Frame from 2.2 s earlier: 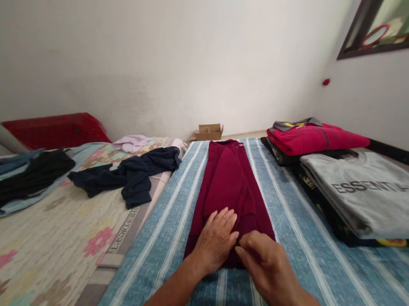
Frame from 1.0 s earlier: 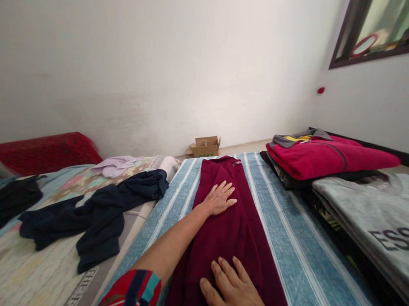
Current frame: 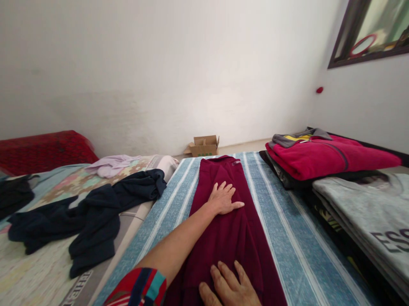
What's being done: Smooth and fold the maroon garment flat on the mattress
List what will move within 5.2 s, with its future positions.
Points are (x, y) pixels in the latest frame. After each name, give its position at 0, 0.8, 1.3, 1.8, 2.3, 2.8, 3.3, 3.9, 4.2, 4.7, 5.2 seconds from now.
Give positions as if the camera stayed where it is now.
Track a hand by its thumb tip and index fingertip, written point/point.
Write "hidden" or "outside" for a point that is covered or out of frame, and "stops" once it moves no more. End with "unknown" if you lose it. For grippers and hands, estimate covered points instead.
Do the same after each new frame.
right hand: (204, 298)/(200, 286) (202, 296)/(197, 284) (202, 296)/(200, 284) (203, 298)/(201, 283) (201, 298)/(199, 283) (201, 303)/(200, 283) (203, 304)/(200, 283) (202, 301)/(199, 284) (200, 299)/(200, 281) (202, 302)/(198, 281) outside/(199, 281)

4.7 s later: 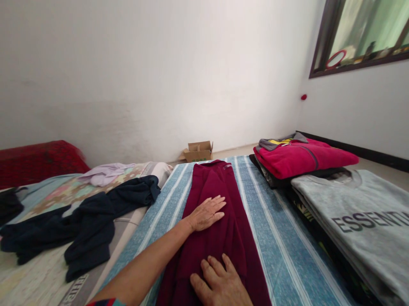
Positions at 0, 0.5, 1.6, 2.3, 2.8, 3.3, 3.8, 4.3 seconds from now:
left hand: (223, 215)/(228, 205) (223, 218)/(227, 206) (210, 240)/(211, 220) (202, 269)/(207, 244) outside/(206, 290) outside outside outside
right hand: (193, 295)/(190, 277) outside/(190, 277) outside/(200, 302) outside outside outside outside outside

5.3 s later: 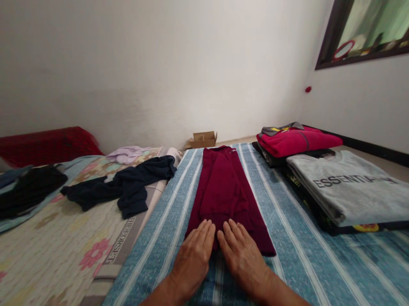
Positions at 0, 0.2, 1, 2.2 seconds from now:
maroon sweatshirt: (225, 192) (225, 189) (230, 202) (229, 194)
left hand: (201, 248)/(216, 227) (204, 234)/(217, 220) (215, 259)/(226, 256) (218, 251)/(218, 255)
right hand: (223, 248)/(218, 232) (226, 235)/(219, 223) (250, 265)/(234, 244) (228, 247)/(218, 230)

